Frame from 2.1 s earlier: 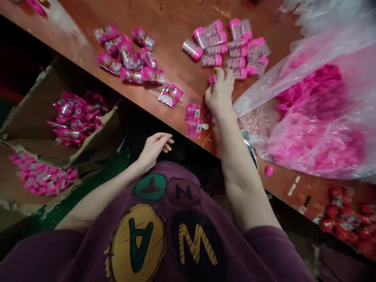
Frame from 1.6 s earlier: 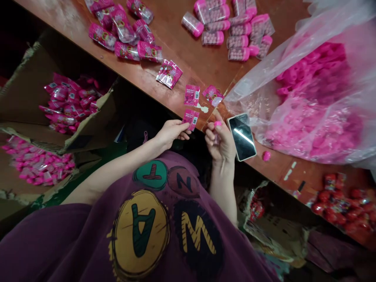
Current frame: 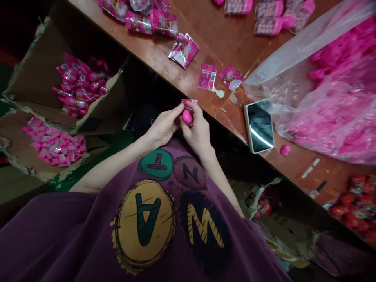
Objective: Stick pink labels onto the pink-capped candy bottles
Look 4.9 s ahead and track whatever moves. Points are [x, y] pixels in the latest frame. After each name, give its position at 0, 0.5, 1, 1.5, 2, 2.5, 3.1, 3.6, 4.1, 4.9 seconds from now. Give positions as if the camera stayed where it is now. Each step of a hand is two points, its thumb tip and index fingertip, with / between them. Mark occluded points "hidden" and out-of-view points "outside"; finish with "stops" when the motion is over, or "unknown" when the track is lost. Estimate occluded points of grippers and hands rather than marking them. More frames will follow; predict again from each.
pink-capped candy bottle: [187, 118] [209, 115] [202, 119] [200, 123] [197, 125] [190, 125] [186, 121] stops
pink label sleeve: [188, 103] [193, 114] [186, 118] [182, 114] [180, 111] [183, 112] [178, 106] [182, 108] stops
left hand: [188, 101]/[188, 112] [194, 114]/[191, 119] [195, 114]/[188, 120] [184, 108]/[180, 114] [180, 105]/[178, 111] [183, 105]/[181, 112] [191, 106]/[191, 115] [193, 114]/[190, 121] [192, 110]/[188, 118] [191, 111]/[189, 122]
right hand: [181, 117]/[184, 102] [194, 113]/[201, 103] [189, 117]/[195, 106] [196, 118]/[198, 113] [195, 125]/[199, 114] [184, 125]/[192, 112] [185, 124]/[192, 111] [185, 126]/[190, 114] [187, 124]/[192, 117] [188, 125]/[191, 110]

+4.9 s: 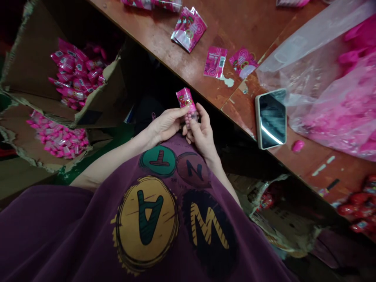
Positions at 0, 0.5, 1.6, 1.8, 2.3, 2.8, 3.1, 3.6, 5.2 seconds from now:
pink-capped candy bottle: hidden hidden outside outside outside outside outside outside [247, 71]
pink label sleeve: hidden hidden [202, 79] [202, 83] [179, 92] [159, 107] [164, 100] [190, 92] [192, 47]
left hand: [196, 104]/[193, 115] [199, 107]/[192, 120] [178, 83]/[186, 95] [191, 76]/[200, 99] [183, 81]/[184, 89] [161, 104]/[157, 109] [165, 93]/[164, 100] [201, 80]/[191, 94] [196, 43]/[187, 58]
right hand: [191, 119]/[195, 103] [192, 116]/[193, 105] [199, 99]/[194, 90] [210, 94]/[203, 92] [187, 87]/[197, 77] [160, 102]/[166, 100] [161, 92]/[164, 94] [200, 77]/[193, 95] [242, 76]/[242, 68]

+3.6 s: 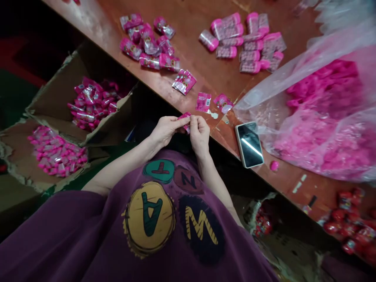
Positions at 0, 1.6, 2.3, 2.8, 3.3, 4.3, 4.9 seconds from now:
pink-capped candy bottle: [226, 52] [225, 110] [225, 121] [224, 130] [211, 126] [214, 132] [206, 133]
pink label sleeve: [185, 122] [187, 95] [290, 120] [211, 103] [198, 111] [199, 118] [201, 119]
left hand: [193, 116]/[186, 124] [189, 93]/[183, 101] [280, 123]/[283, 121] [210, 100]/[204, 108] [197, 109]/[195, 114] [199, 111]/[196, 117] [202, 112]/[200, 122]
right hand: [192, 114]/[188, 124] [222, 113]/[222, 108] [230, 101]/[234, 89] [222, 128]/[224, 119] [216, 125]/[216, 118] [216, 134]/[219, 126] [208, 136]/[210, 126]

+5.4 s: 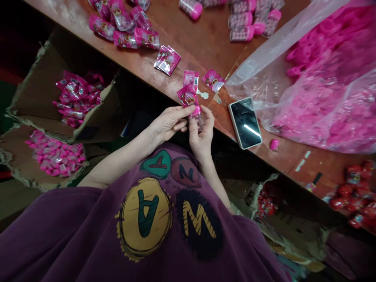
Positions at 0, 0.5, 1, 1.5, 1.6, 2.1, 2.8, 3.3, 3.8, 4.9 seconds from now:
pink-capped candy bottle: [196, 115] [193, 112] [187, 113] hidden hidden hidden hidden hidden hidden hidden
pink label sleeve: [188, 97] [190, 102] [184, 108] hidden hidden hidden hidden hidden hidden hidden
pink-capped candy bottle: [241, 34] [241, 34] [241, 34] [241, 34] [241, 34] [241, 34] [241, 34] [241, 34] hidden [216, 102]
pink label sleeve: hidden hidden hidden [186, 86] [181, 91] [185, 95] [198, 94] [207, 82] [191, 71] [208, 80]
left hand: [200, 102]/[191, 115] [201, 110]/[193, 121] [194, 108]/[186, 121] [143, 95]/[149, 101] [170, 96]/[172, 106] [185, 108]/[183, 116] [202, 92]/[194, 100] [219, 76]/[201, 90] [195, 69]/[179, 83] [213, 75]/[198, 92]
right hand: [193, 119]/[200, 106] [195, 117]/[197, 104] [185, 118]/[187, 106] [177, 103]/[182, 90] [177, 110]/[177, 99] [187, 98]/[193, 91] [201, 88]/[197, 92] [206, 81]/[206, 76] [242, 26]/[250, 31] [215, 104]/[221, 90]

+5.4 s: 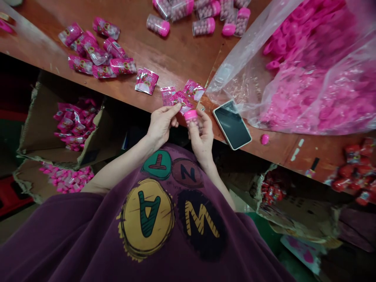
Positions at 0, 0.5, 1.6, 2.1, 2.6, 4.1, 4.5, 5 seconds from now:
pink-capped candy bottle: [191, 119] [191, 118] [187, 116] [181, 112] hidden hidden hidden hidden
pink label sleeve: [183, 103] [182, 104] [183, 104] [177, 108] hidden hidden hidden hidden
pink label sleeve: [169, 96] [169, 96] [169, 96] [169, 96] [166, 107] [170, 95] [169, 93] [153, 100]
left hand: [185, 99]/[178, 112] [185, 101]/[179, 114] [194, 111]/[188, 122] [184, 110]/[180, 122] [139, 116]/[145, 119] [171, 93]/[165, 105] [168, 92]/[164, 107] [152, 95]/[149, 107]
right hand: [192, 121]/[197, 106] [191, 120]/[196, 107] [189, 122]/[194, 112] [181, 119]/[183, 109] [165, 118]/[164, 108] [178, 80]/[181, 94] [200, 16]/[208, 22] [193, 22]/[215, 8]

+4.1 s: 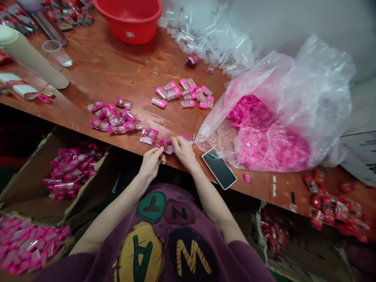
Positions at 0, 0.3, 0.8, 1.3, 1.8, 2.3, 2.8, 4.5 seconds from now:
pink-capped candy bottle: [188, 103] hidden hidden hidden [180, 162] [176, 158] [177, 162] [176, 172]
pink label sleeve: [166, 146] [165, 145] [152, 151] [145, 155] [155, 156] [162, 157] [164, 161] [169, 163]
left hand: [168, 146]/[162, 153] [166, 145]/[161, 155] [153, 147]/[149, 155] [146, 149]/[145, 159] [154, 150]/[153, 163] [161, 153]/[160, 165] [165, 155]/[164, 166] [177, 163]/[171, 174]
right hand: [172, 135]/[174, 144] [184, 99]/[189, 100] [179, 101]/[192, 95] unknown

